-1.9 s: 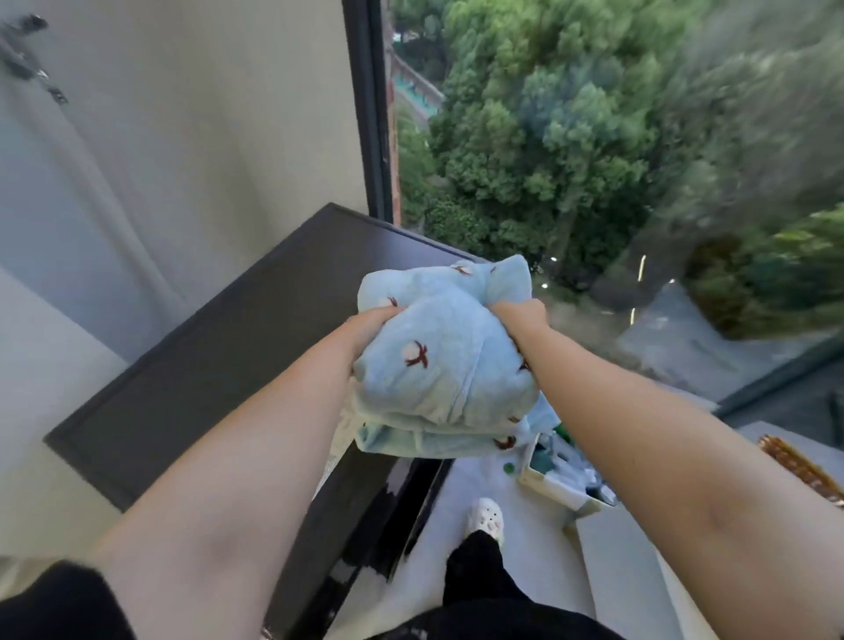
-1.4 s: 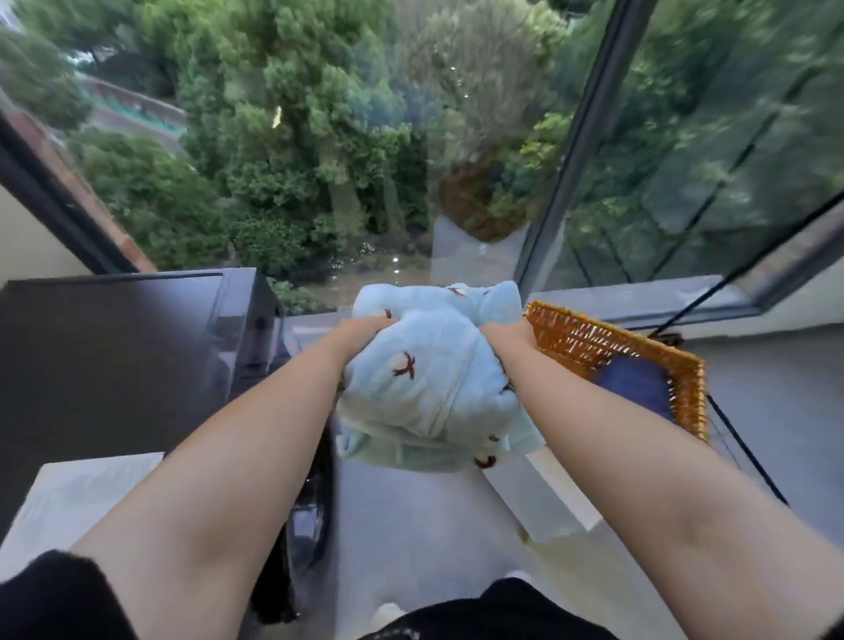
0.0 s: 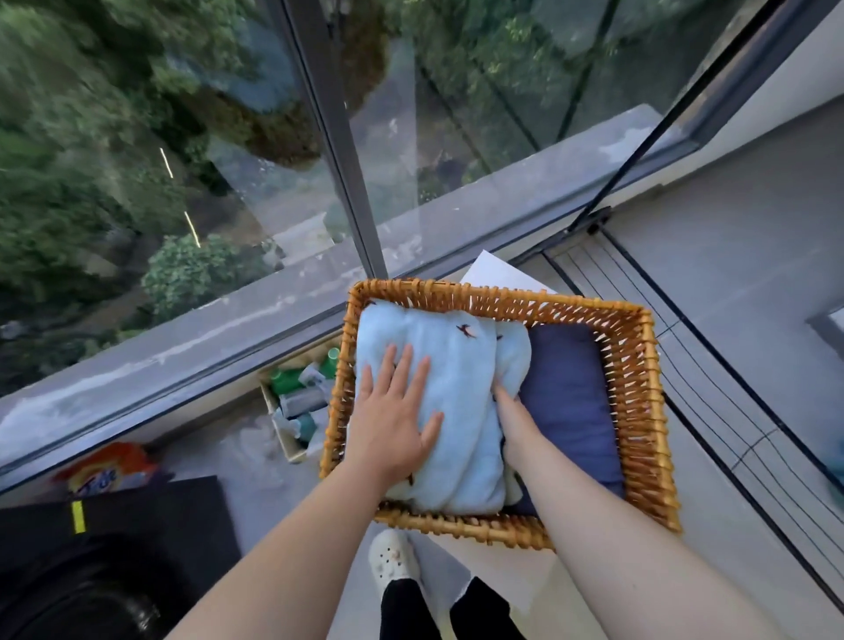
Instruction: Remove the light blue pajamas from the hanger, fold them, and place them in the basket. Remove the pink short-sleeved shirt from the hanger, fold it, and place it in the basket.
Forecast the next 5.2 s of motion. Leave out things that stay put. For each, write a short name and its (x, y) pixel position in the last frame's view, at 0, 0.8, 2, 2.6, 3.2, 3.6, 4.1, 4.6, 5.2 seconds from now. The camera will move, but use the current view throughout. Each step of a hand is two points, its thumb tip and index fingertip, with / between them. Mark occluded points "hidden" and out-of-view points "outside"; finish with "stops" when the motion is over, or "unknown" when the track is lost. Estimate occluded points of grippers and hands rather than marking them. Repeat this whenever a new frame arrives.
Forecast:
folded light blue pajamas: (442, 406) (433, 400) (420, 393) (421, 439) (421, 439) hidden hidden hidden hidden
left hand: (439, 408)/(424, 356) (419, 397)/(420, 348) (431, 372)/(431, 332) (473, 378)/(482, 332) outside unknown
right hand: (485, 363)/(478, 370) (502, 388)/(510, 400) (477, 341)/(497, 319) (522, 399)/(543, 355) outside unknown

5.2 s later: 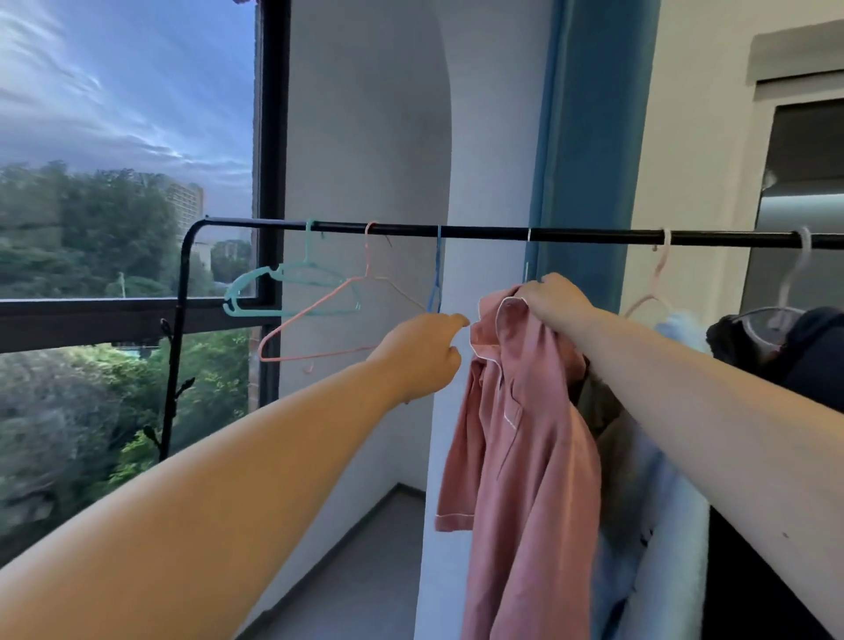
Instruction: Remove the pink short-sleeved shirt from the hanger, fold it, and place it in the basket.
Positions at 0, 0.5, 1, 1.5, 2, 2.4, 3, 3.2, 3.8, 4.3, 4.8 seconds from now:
pink collared shirt: (527, 462) (518, 465) (511, 464) (500, 471) (485, 475) (488, 487) (487, 494) (498, 498) (501, 495) (500, 506) (505, 516)
gray curved hanger with metal hook: (527, 271) (527, 271) (527, 271) (527, 271) (527, 271) (527, 271) (527, 271) (527, 271) (527, 271) (527, 271) (514, 350)
left hand: (447, 344)/(464, 319) (442, 334)/(458, 322) (443, 356)/(454, 346) (443, 366)/(455, 353) (419, 361)/(427, 350) (414, 372)/(426, 364) (411, 366)/(429, 362) (417, 377)/(433, 373) (454, 354)/(468, 351) (434, 390)/(449, 386) (419, 411)/(434, 409)
right hand: (525, 291)/(526, 300) (523, 294)/(523, 308) (507, 318)/(525, 322) (505, 324)/(502, 316) (482, 336)/(499, 353) (436, 407)/(465, 374) (460, 442)/(483, 387) (465, 432)/(490, 381) (489, 411)/(501, 407) (492, 449)/(489, 413) (499, 448)/(492, 454)

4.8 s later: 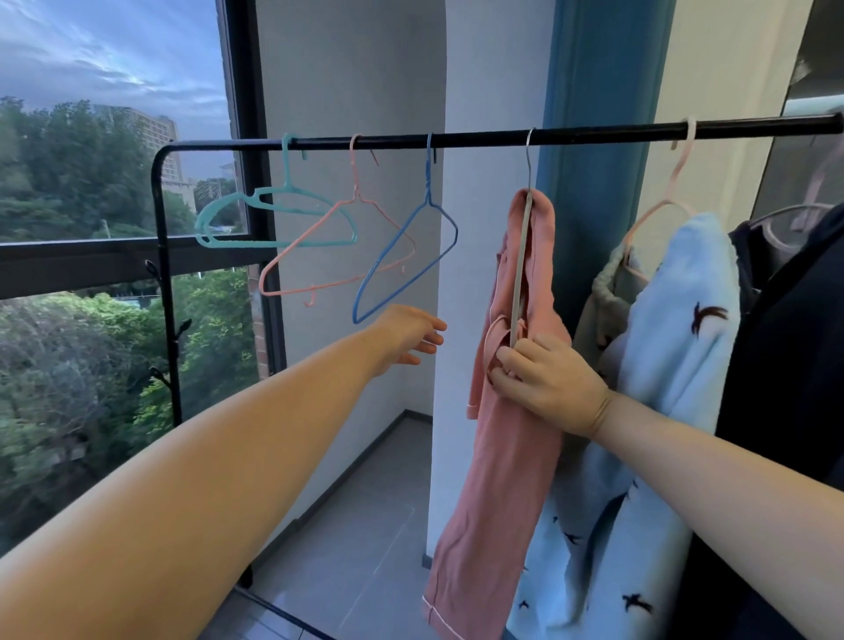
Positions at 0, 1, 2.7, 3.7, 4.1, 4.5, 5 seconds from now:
pink collared shirt: (512, 422) (488, 443) (538, 431) (474, 508) (375, 610) outside hidden
gray curved hanger with metal hook: (521, 264) (549, 198) (461, 206) (484, 235) (498, 312) (498, 312) hidden
left hand: (427, 330)/(442, 328) (429, 359)/(442, 359) (402, 213)/(428, 207) (432, 299)/(431, 284) (333, 510)/(346, 483) outside unknown
right hand: (507, 360)/(500, 366) (491, 346)/(488, 356) (575, 336)/(584, 344) (484, 408)/(473, 405) (393, 476)/(400, 478) outside outside

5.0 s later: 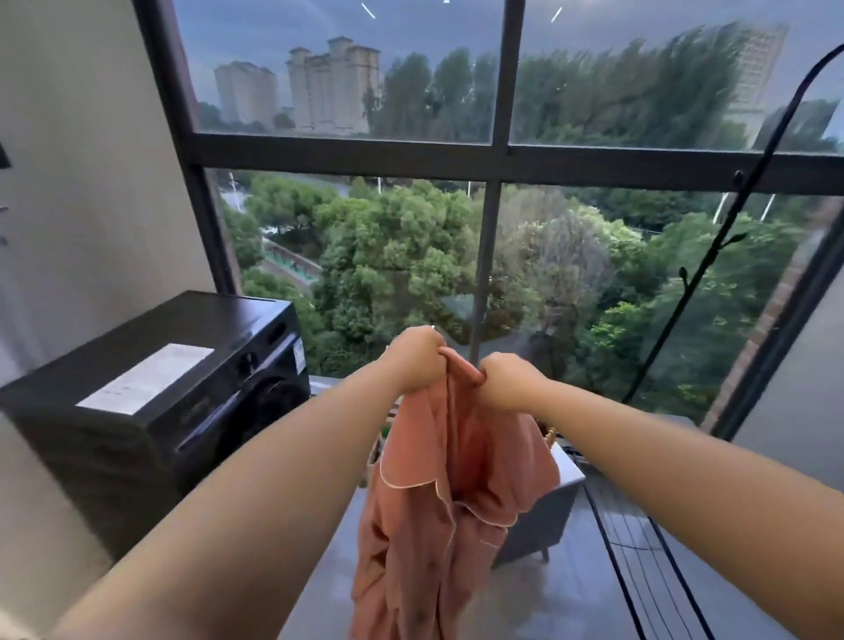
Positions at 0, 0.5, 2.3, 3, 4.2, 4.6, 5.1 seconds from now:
pink collared shirt: (442, 508) (254, 503) (250, 442) (240, 445) (246, 439) (245, 430) (232, 425)
left hand: (432, 357)/(439, 367) (85, 367)/(95, 359) (182, 292)/(188, 298) (99, 346)/(96, 349) (60, 347)/(53, 353) (60, 350)/(58, 366) outside
right hand: (480, 390)/(489, 394) (213, 342)/(212, 342) (225, 291)/(230, 292) (132, 348)/(170, 333) (128, 357)/(165, 335) stops

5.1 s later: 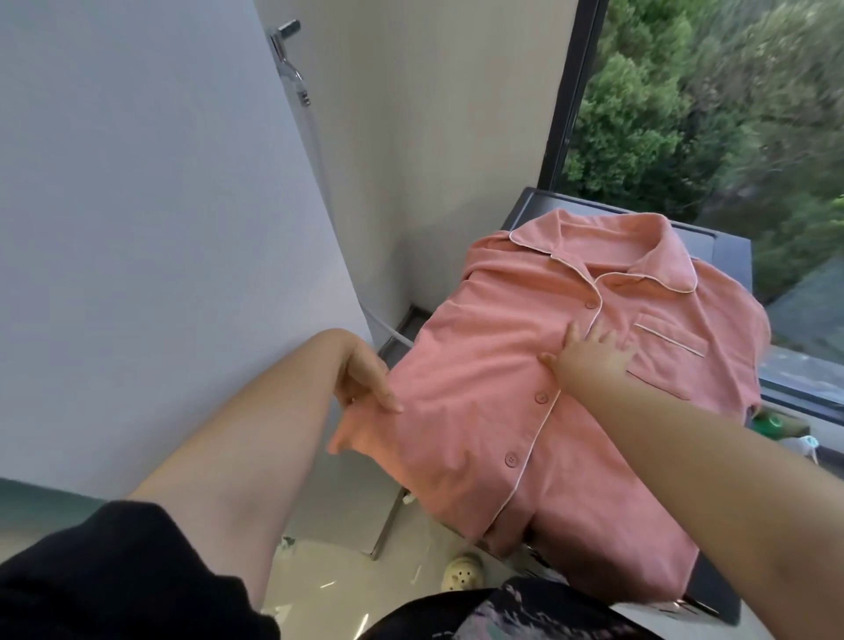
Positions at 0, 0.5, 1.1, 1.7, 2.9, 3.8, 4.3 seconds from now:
pink collared shirt: (561, 396) (560, 393) (557, 394) (557, 394) (587, 346) (567, 355) (567, 355)
left hand: (394, 424)/(395, 423) (362, 462)/(331, 455) (548, 336)/(556, 298) (600, 269)/(596, 240) (553, 240)/(537, 211) (579, 261)/(575, 235) (588, 329)/(580, 297)
right hand: (542, 351)/(576, 319) (502, 363)/(520, 331) (612, 342)/(631, 315) (615, 280)/(646, 261) (570, 204)/(567, 208) (616, 257)/(625, 242) (663, 323)/(654, 293)

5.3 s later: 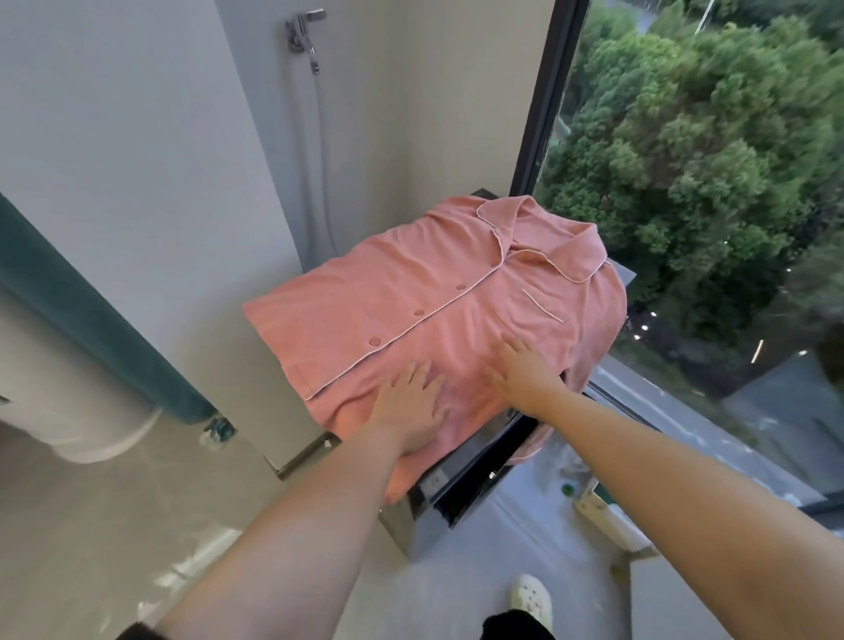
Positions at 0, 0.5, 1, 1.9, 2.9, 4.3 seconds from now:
pink collared shirt: (442, 330) (426, 336) (421, 334) (434, 328) (444, 328) (436, 332)
left hand: (446, 399)/(441, 366) (572, 354)/(568, 325) (583, 372)/(583, 375) (654, 384)/(639, 386) (632, 312)/(654, 319) (587, 315)/(601, 317)
right hand: (486, 368)/(494, 342) (621, 334)/(625, 322) (622, 341)/(610, 345) (632, 318)/(632, 318) (691, 318)/(650, 360) (635, 257)/(618, 270)

